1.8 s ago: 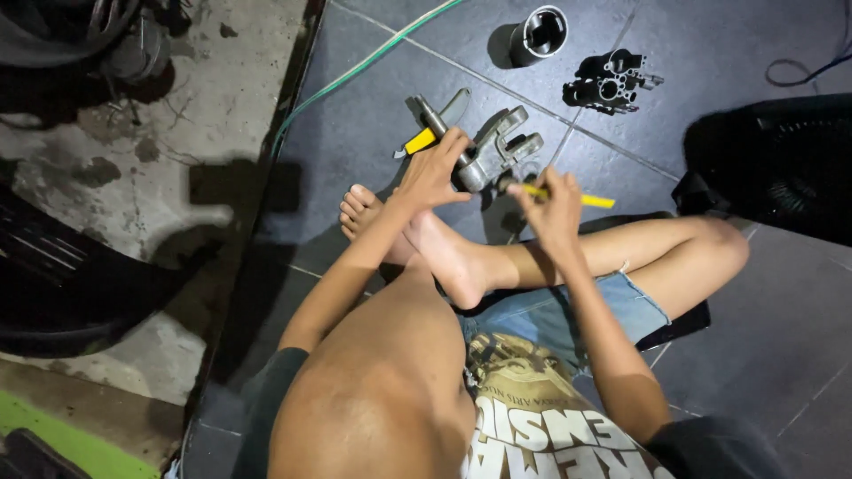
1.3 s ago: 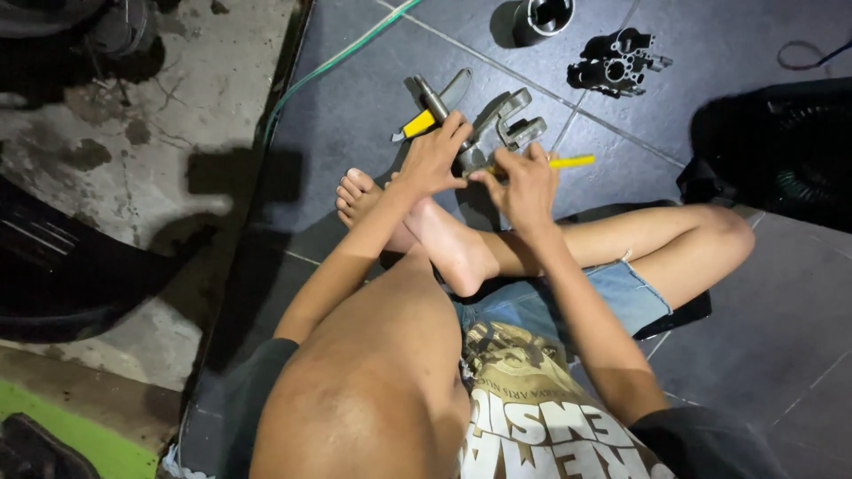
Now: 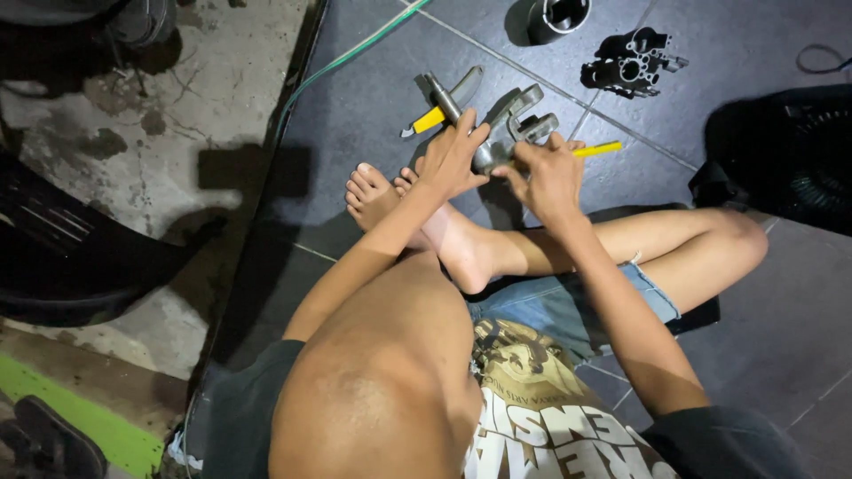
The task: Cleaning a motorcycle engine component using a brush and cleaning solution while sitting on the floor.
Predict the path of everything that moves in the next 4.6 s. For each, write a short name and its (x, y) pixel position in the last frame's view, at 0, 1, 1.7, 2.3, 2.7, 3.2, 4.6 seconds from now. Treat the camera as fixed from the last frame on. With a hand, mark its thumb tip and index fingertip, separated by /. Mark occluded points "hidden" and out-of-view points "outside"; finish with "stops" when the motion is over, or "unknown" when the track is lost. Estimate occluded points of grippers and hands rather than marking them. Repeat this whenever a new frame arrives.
yellow-handled wire brush: (564, 156) (553, 145) (555, 147) (562, 185) (552, 188) (560, 159) (552, 137)
right hand: (498, 172)/(521, 169) (485, 161)/(510, 159) (488, 165)/(512, 162) (508, 186)/(536, 186) (517, 180)/(538, 182) (489, 166)/(519, 164) (481, 163)/(506, 156)

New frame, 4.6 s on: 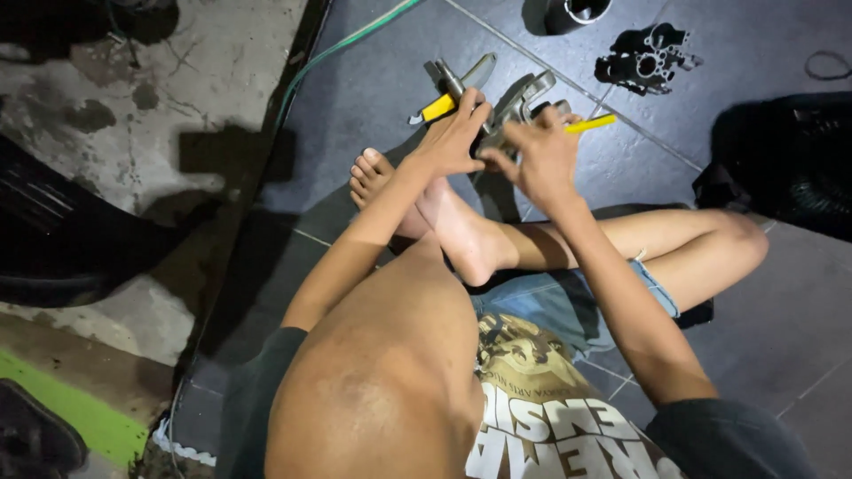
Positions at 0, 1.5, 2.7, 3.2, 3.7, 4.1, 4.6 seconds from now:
yellow-handled wire brush: (560, 130) (574, 163) hidden outside (754, 45) (652, 177) (616, 166)
forked metal part with shaft: (503, 124) (501, 125) (520, 175) (520, 175) (520, 175) (539, 143) (568, 126)
right hand: (486, 154)/(513, 148) (507, 147)/(536, 153) (777, 158)/outside (606, 199)/(627, 174) (695, 116)/(745, 98) (601, 172)/(622, 164) (546, 170)/(573, 165)

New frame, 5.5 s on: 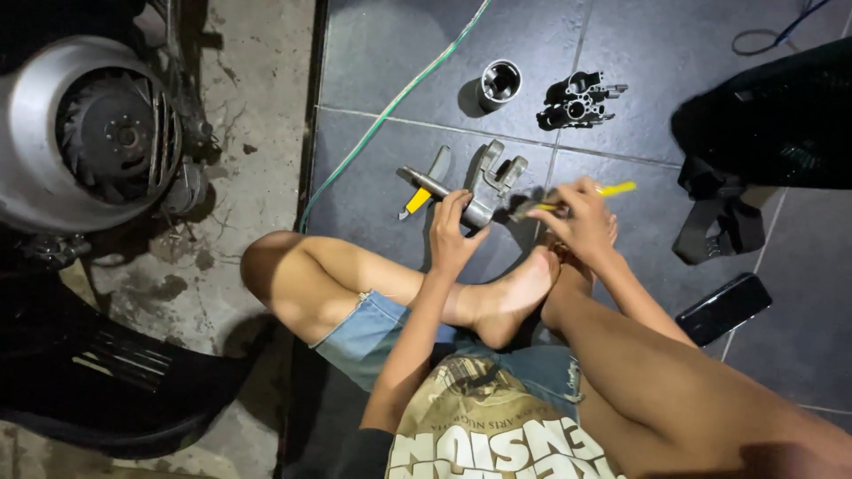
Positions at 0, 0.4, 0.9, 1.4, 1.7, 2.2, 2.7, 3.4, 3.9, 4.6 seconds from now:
yellow-handled wire brush: (579, 200) (601, 256) (539, 313) (540, 216) (528, 207) (526, 196) (521, 182) (540, 208) (527, 210) (527, 201)
forked metal part with shaft: (481, 194) (478, 200) (472, 206) (479, 205) (475, 203) (470, 206) (469, 201) (472, 208) stops
left hand: (491, 226)/(473, 197) (488, 231)/(468, 202) (474, 242)/(461, 205) (479, 239)/(455, 196) (483, 232)/(453, 193) (481, 229)/(450, 193) (479, 230)/(457, 195) (482, 234)/(458, 203) (479, 235)/(452, 205) (481, 232)/(451, 206)
right hand: (531, 215)/(551, 205) (567, 267)/(584, 259) (520, 308)/(538, 296) (497, 233)/(509, 224) (484, 216)/(499, 215) (479, 203)/(495, 203) (472, 190)/(487, 193) (492, 212)/(507, 216) (480, 214)/(495, 216) (476, 205)/(490, 209)

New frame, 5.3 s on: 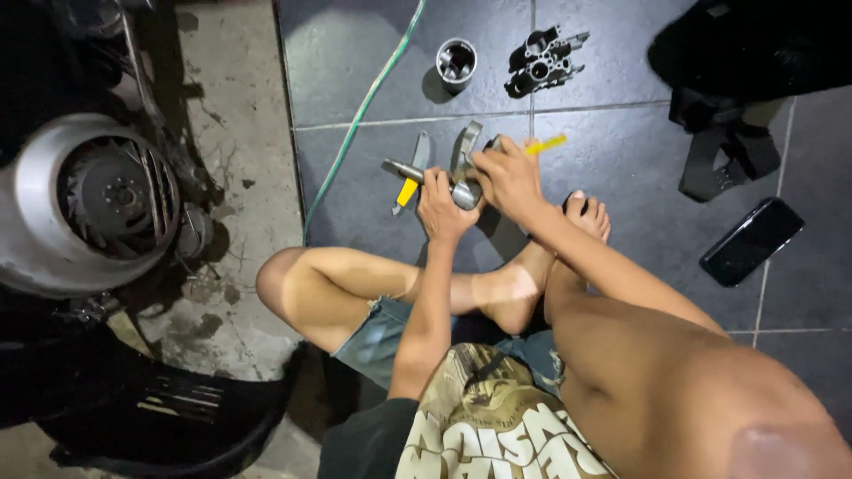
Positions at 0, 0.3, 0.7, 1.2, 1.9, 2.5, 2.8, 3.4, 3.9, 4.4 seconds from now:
yellow-handled wire brush: (515, 157) (507, 149) (510, 150) (510, 149) (560, 148) (541, 173) (539, 187) (560, 187) (531, 211) (533, 194)
left hand: (486, 196)/(451, 179) (488, 194)/(452, 179) (489, 196)/(452, 180) (488, 195)/(453, 177) (487, 197)/(451, 180) (483, 203)/(451, 181) (473, 216)/(438, 168) (415, 216)/(406, 197) (432, 196)/(436, 171) (448, 202)/(441, 181)
right hand: (469, 170)/(482, 173) (465, 162)/(478, 166) (466, 164)/(477, 166) (467, 162)/(478, 164) (512, 155)/(526, 158) (505, 174)/(521, 167) (527, 191)/(523, 178) (542, 191)/(549, 186) (526, 215)/(532, 211) (533, 205)/(527, 188)

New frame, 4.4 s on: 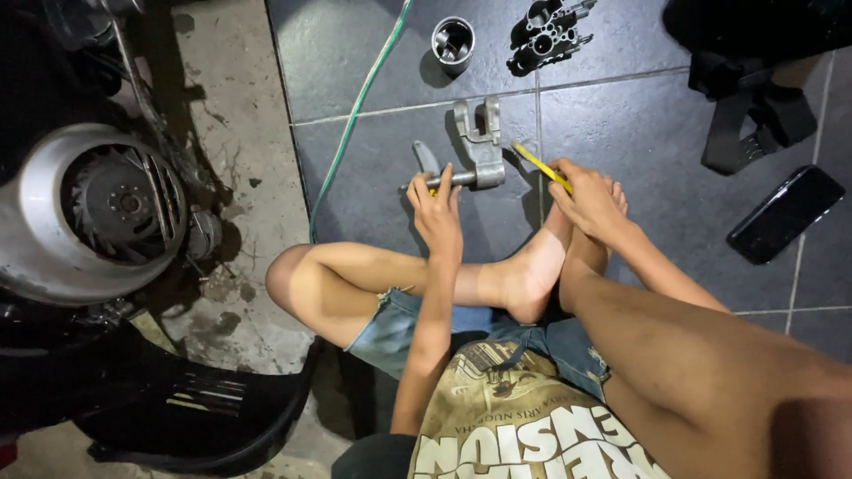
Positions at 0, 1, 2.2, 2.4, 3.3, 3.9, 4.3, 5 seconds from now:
yellow-handled wire brush: (552, 176) (533, 177) (553, 131) (553, 132) (526, 109) (518, 99) (511, 101) (522, 88)
left hand: (462, 190)/(453, 168) (487, 188)/(468, 176) (502, 196)/(471, 172) (499, 194)/(469, 167) (506, 189)/(471, 168) stops
right hand: (553, 188)/(546, 169) (539, 184)/(520, 167) (541, 165)/(557, 144) (539, 166)/(555, 144) (517, 145)/(531, 122) (508, 128)/(521, 110) (510, 127)/(518, 110) (509, 131)/(525, 107)

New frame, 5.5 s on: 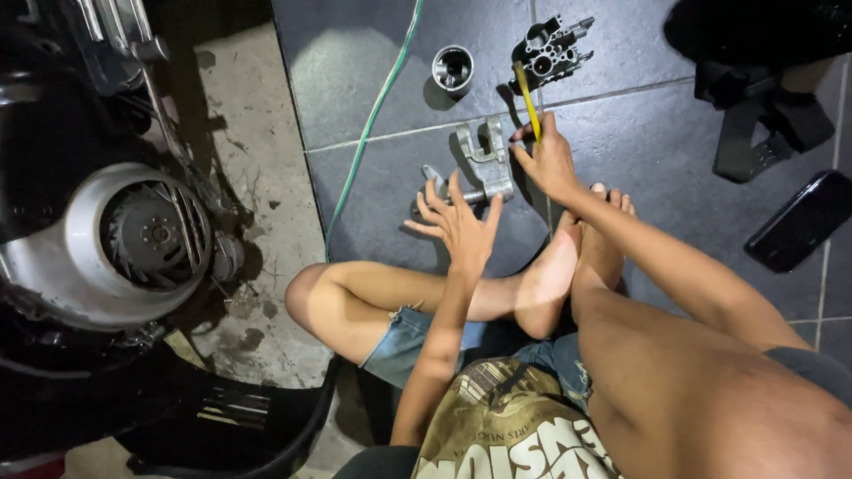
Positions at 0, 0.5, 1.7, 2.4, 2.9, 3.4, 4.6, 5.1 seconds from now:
yellow-handled wire brush: (531, 109) (540, 152) (546, 156) (506, 184) (503, 184) (497, 115) (488, 79) (487, 87)
left hand: (507, 198)/(460, 171) (501, 207)/(479, 134) (505, 213)/(449, 152) (507, 203)/(471, 189) stops
right hand: (515, 152)/(530, 130) (521, 185)/(536, 169) (534, 174)/(541, 169) (516, 196)/(513, 192) (513, 192)/(506, 184) (499, 138)/(509, 116) (494, 119)/(499, 96) (484, 123)/(498, 101)

